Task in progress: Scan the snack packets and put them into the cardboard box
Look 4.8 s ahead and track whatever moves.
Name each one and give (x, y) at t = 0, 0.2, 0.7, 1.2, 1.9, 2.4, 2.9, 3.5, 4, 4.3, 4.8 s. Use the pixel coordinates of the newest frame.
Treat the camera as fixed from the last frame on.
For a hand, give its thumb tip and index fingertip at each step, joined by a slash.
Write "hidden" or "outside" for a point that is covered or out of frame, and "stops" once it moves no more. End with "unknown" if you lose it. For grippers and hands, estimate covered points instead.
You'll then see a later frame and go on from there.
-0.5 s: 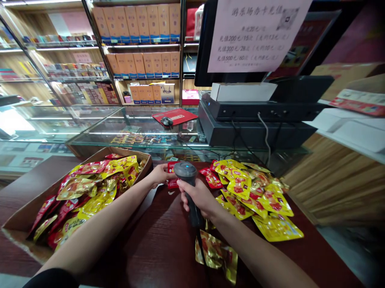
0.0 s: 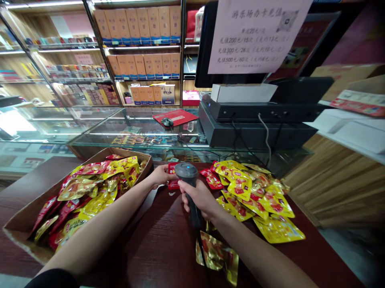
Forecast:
handheld barcode scanner: (189, 184) (189, 184) (185, 183) (174, 180) (217, 171) (206, 174) (194, 185) (190, 189) stops
red snack packet: (172, 176) (172, 176) (168, 167) (111, 147) (100, 180) stops
small gold snack packet: hidden hidden hidden hidden (212, 219) (178, 168) (173, 163) (173, 166) stops
left hand: (182, 178)/(179, 171) (182, 179)/(179, 173) (174, 171)/(174, 163) (124, 155)/(120, 151) (211, 230)/(219, 213) (181, 165)/(181, 167) (176, 163)/(175, 162) (175, 167)/(175, 166) stops
right hand: (178, 181)/(182, 191) (178, 182)/(182, 191) (173, 181)/(178, 191) (162, 180)/(168, 190) (205, 166)/(207, 176) (195, 170)/(198, 181) (183, 181)/(188, 190) (180, 188)/(185, 194) (179, 189)/(184, 194) (179, 189)/(184, 195) (179, 187)/(180, 193)

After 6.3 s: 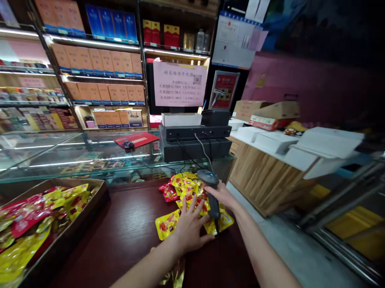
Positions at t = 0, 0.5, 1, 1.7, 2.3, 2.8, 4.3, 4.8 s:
handheld barcode scanner: (211, 189) (182, 191) (187, 185) (160, 193) (160, 178) (160, 172) (135, 197) (135, 198)
yellow snack packet: hidden hidden hidden hidden (136, 179) (144, 172) (127, 168) (127, 166)
large yellow snack packet: (223, 220) (223, 220) (223, 220) (166, 243) (133, 235) stops
crumpled gold snack packet: (174, 274) (130, 275) (118, 267) (102, 257) stops
yellow snack packet: (167, 224) (129, 229) (66, 239) (66, 239) (66, 239) hidden hidden hidden
pile of yellow and red snack packets: (188, 192) (168, 197) (141, 197) (117, 199) stops
left hand: (217, 239)/(214, 216) (170, 234)/(177, 225) (164, 217)/(164, 218) (163, 249)/(172, 238) (132, 177)/(138, 178) (139, 177)/(144, 173) (126, 170)/(127, 171) (126, 168)/(126, 169)
right hand: (206, 186)/(204, 184) (177, 192)/(175, 194) (182, 188)/(181, 190) (155, 195)/(156, 198) (153, 181)/(153, 181) (152, 172)/(152, 170) (124, 204)/(129, 209) (125, 208)/(129, 211)

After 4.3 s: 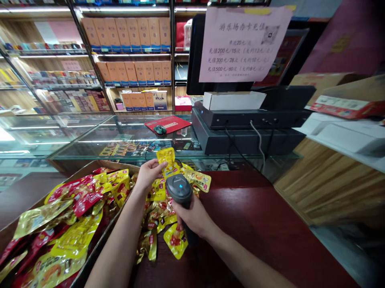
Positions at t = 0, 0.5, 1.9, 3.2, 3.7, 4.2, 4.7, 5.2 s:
handheld barcode scanner: (182, 198) (181, 199) (184, 200) (203, 186) (193, 191) stops
yellow snack packet: (167, 161) (169, 159) (92, 171) (77, 206) stops
yellow snack packet: hidden hidden hidden (159, 174) (171, 173) (171, 175) stops
left hand: (168, 163)/(166, 163) (169, 162)/(167, 161) (95, 179)/(92, 173) (156, 166)/(160, 168) (174, 174)/(172, 169) (175, 177)/(171, 174) (176, 179)/(171, 176) (176, 180)/(172, 177)
right hand: (170, 204)/(176, 211) (171, 208)/(176, 214) (171, 207)/(177, 215) (192, 191)/(192, 189) (181, 193)/(187, 200) (181, 194)/(185, 200) stops

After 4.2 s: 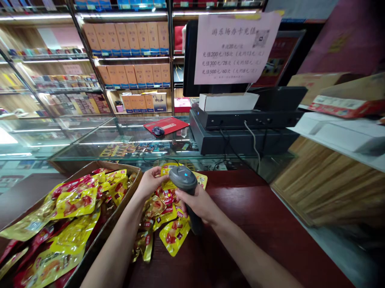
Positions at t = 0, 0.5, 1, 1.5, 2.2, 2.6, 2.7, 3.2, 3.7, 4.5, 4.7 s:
handheld barcode scanner: (186, 189) (185, 190) (185, 190) (185, 190) (187, 195) (187, 194) (188, 193) (191, 186) (184, 174) (185, 178) (181, 181)
yellow snack packet: (167, 174) (168, 176) (168, 176) (169, 176) (92, 175) (74, 202) stops
yellow snack packet: hidden hidden hidden hidden hidden hidden hidden (160, 176) (163, 172) (162, 162) (158, 160)
left hand: (171, 176)/(167, 173) (171, 178)/(168, 175) (172, 179)/(168, 176) (172, 179)/(169, 176) (91, 184)/(89, 173) (79, 180)/(74, 171) (109, 181)/(106, 173) (163, 180)/(159, 172) (159, 173)/(159, 171) (163, 163)/(157, 164) (159, 163)/(154, 161)
right hand: (175, 192)/(179, 198) (174, 194)/(179, 200) (176, 194)/(179, 200) (175, 194)/(178, 198) (171, 199)/(174, 202) (172, 198)/(174, 200) (174, 197)/(175, 199) (179, 188)/(180, 191) (174, 175)/(174, 180) (176, 179)/(177, 184) (171, 185)/(174, 188)

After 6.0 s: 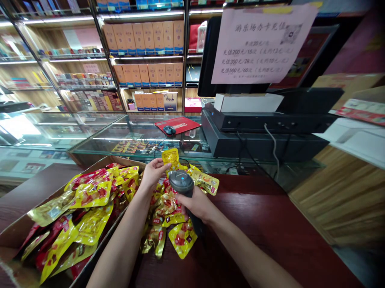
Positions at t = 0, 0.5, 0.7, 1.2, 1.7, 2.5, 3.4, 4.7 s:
handheld barcode scanner: (183, 192) (184, 192) (184, 191) (187, 192) (190, 196) (191, 188) (196, 185) (191, 188)
yellow snack packet: (172, 161) (173, 160) (172, 160) (121, 156) (127, 175) stops
gold snack packet: hidden hidden hidden hidden hidden (167, 192) (176, 172) (178, 168)
left hand: (173, 164)/(167, 162) (173, 165)/(168, 163) (172, 164)/(168, 162) (120, 170)/(115, 162) (135, 181)/(134, 174) (165, 187)/(164, 188) (176, 168)/(175, 169) (180, 178)/(177, 168)
right hand: (175, 197)/(178, 202) (175, 196)/(179, 201) (174, 196)/(177, 199) (175, 198)/(177, 199) (176, 198)/(178, 200) (180, 191)/(181, 196) (185, 185)/(187, 191) (181, 190)/(186, 199)

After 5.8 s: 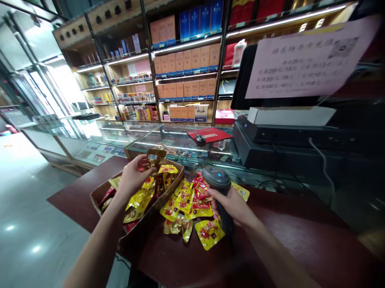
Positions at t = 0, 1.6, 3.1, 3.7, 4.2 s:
yellow snack packet: hidden (199, 186) (208, 171) (208, 171) (195, 166)
left hand: (156, 169)/(152, 159) (198, 178)/(203, 179) (210, 174)/(208, 168) (210, 176)/(210, 167) (198, 167)/(194, 161)
right hand: (207, 189)/(209, 196) (210, 188)/(212, 194) (214, 186)/(218, 192) (214, 185)/(218, 192) (213, 185)/(214, 189)

